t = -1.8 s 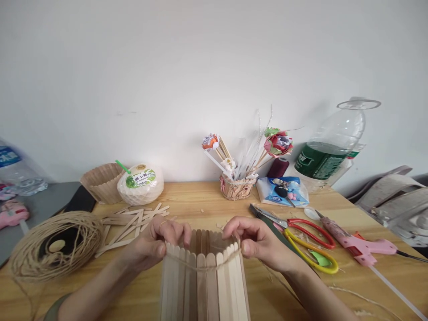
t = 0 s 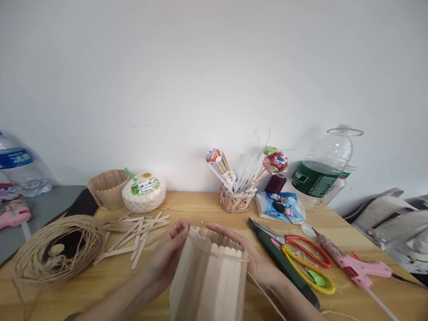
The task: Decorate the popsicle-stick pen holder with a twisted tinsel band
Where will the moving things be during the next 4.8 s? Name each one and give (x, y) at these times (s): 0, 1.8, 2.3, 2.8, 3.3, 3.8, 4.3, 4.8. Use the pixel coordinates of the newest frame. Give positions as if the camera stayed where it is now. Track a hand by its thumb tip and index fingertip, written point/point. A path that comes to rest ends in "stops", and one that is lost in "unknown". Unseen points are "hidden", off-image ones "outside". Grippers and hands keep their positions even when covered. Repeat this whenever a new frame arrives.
popsicle-stick pen holder: (209, 276) hidden (202, 205) (211, 203) stops
length of jute twine: (253, 278) hidden hidden (208, 268) (242, 205) (234, 236) (233, 254) (266, 264)
right hand: (241, 261)/(208, 227) (206, 307)/(205, 300) (208, 295)/(201, 296) (210, 250)/(212, 260) (262, 205)/(259, 215) (241, 216)/(238, 201) (234, 229)/(226, 229) (290, 208)/(291, 218)

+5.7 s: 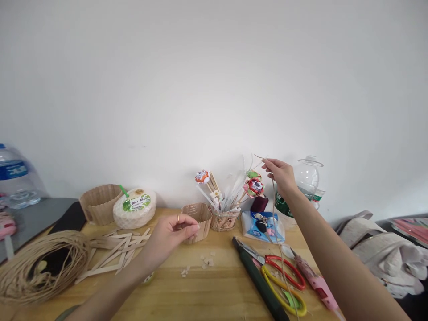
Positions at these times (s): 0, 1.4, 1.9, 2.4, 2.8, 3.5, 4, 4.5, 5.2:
length of jute twine: (275, 223) hidden (298, 290) (228, 296) (224, 280) (225, 282) (208, 276) (214, 280) (218, 268)
iridescent tinsel pipe cleaner: hidden (246, 180) (243, 186) (236, 317) (218, 286) (222, 287) (225, 289) (231, 294) (226, 277)
left hand: (200, 226)/(199, 231) (244, 199)/(245, 191) (224, 195)/(232, 192) (201, 230)/(201, 225) (197, 223)/(192, 221) (193, 227)/(192, 225) (194, 224)/(194, 223) (193, 229)/(195, 229) (190, 223)/(189, 225)

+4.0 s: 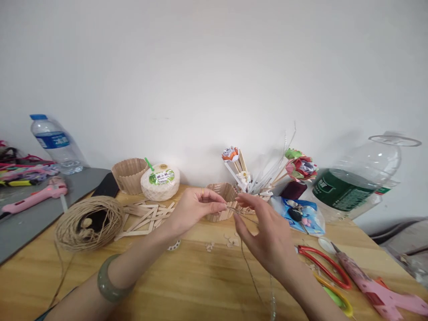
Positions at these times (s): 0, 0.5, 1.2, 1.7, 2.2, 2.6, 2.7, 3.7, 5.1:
length of jute twine: (247, 266) (254, 271) (260, 259) (263, 280) (258, 270) (256, 259) (261, 267) (281, 288) (284, 294)
iridescent tinsel pipe cleaner: (272, 285) (279, 293) (272, 272) (274, 295) (279, 265) (261, 270) (264, 276) (266, 277) (227, 211)
left hand: (228, 206)/(226, 204) (225, 211)/(228, 211) (223, 204)/(221, 205) (224, 206)/(224, 207) (226, 209)/(226, 209) (215, 206)/(216, 209) (213, 206)/(215, 208) (212, 207)/(212, 208) (221, 207)/(223, 203)
right hand: (237, 213)/(237, 197) (240, 217)/(231, 216) (235, 217)/(232, 214) (240, 223)/(233, 216) (233, 224)/(231, 218) (226, 213)/(225, 216) (226, 211)/(225, 214) (228, 208)/(226, 208) (234, 214)/(230, 214)

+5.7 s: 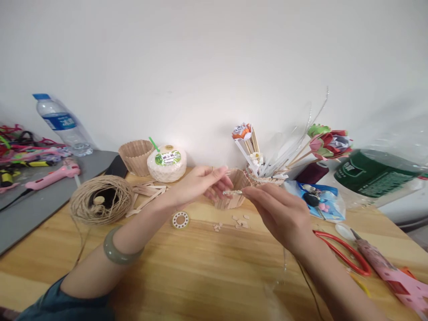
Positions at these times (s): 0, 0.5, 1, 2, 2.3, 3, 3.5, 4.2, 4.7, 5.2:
length of jute twine: (304, 278) (302, 276) (295, 273) (237, 267) (236, 268) (236, 262) (240, 260) stops
iridescent tinsel pipe cleaner: (285, 259) (279, 256) (281, 260) (227, 267) (216, 275) (206, 275) (205, 268) (210, 276) (209, 274) (207, 269)
left hand: (232, 169)/(231, 188) (240, 203)/(233, 213) (239, 208)/(237, 213) (250, 201)/(246, 199) (252, 204)/(250, 201) (249, 217)/(243, 217) (251, 215)/(243, 214) (250, 218)/(246, 218) (252, 218)/(249, 218) (249, 223)/(247, 219)
right hand: (252, 197)/(242, 194) (245, 209)/(241, 206) (249, 210)/(238, 206) (251, 198)/(250, 200) (249, 196)/(248, 203) (257, 208)/(245, 205) (252, 210)/(247, 204) (257, 207)/(253, 212) (256, 212)/(251, 214) (250, 219)/(243, 212)

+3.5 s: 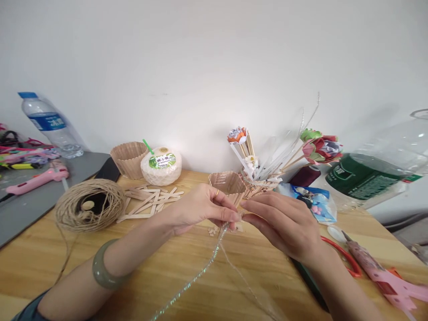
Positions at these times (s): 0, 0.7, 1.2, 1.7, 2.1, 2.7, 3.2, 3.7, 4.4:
length of jute twine: (234, 267) (234, 269) (235, 271) (235, 269) (235, 270) (239, 268) (242, 270) (237, 273) (250, 273)
iridescent tinsel pipe cleaner: (197, 277) (203, 286) (202, 285) (200, 279) (197, 277) (177, 280) (172, 282) (159, 269) (159, 276)
left hand: (245, 220)/(237, 220) (244, 224)/(240, 224) (246, 224)/(243, 224) (243, 229)/(241, 225) (244, 232)/(239, 226) (243, 222)/(237, 217) (243, 225)/(238, 220) (238, 219)/(236, 218) (231, 215)/(235, 223)
right hand: (246, 215)/(241, 210) (251, 212)/(247, 217) (250, 217)/(245, 220) (244, 225)/(237, 217) (244, 219)/(240, 225) (249, 219)/(238, 215) (250, 219)/(241, 221) (252, 216)/(235, 213) (240, 214)/(246, 233)

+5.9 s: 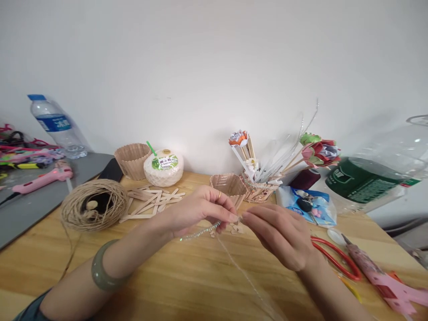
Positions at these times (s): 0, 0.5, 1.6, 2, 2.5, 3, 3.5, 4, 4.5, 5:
length of jute twine: (241, 269) (265, 263) (268, 262) (260, 254) (265, 265) (263, 265) (262, 263) (258, 263) (253, 263) (273, 269)
iridescent tinsel pipe cleaner: (195, 235) (158, 162) (137, 180) (111, 244) (131, 228) (139, 217) (135, 207) (173, 216) (219, 236) (218, 245)
left hand: (238, 221)/(235, 222) (233, 209)/(239, 224) (233, 203)/(237, 211) (240, 208)/(243, 214) (243, 212)/(250, 220) (244, 213)/(253, 217) (247, 212)/(254, 217) (251, 214)/(250, 215) (246, 204)/(244, 197) (242, 203)/(248, 184)
right hand: (256, 227)/(239, 219) (240, 211)/(244, 228) (251, 199)/(246, 212) (251, 213)/(249, 211) (251, 215)/(251, 216) (254, 216)/(250, 216) (257, 214)/(262, 203) (256, 213)/(247, 211) (247, 202)/(234, 202) (236, 223)/(238, 229)

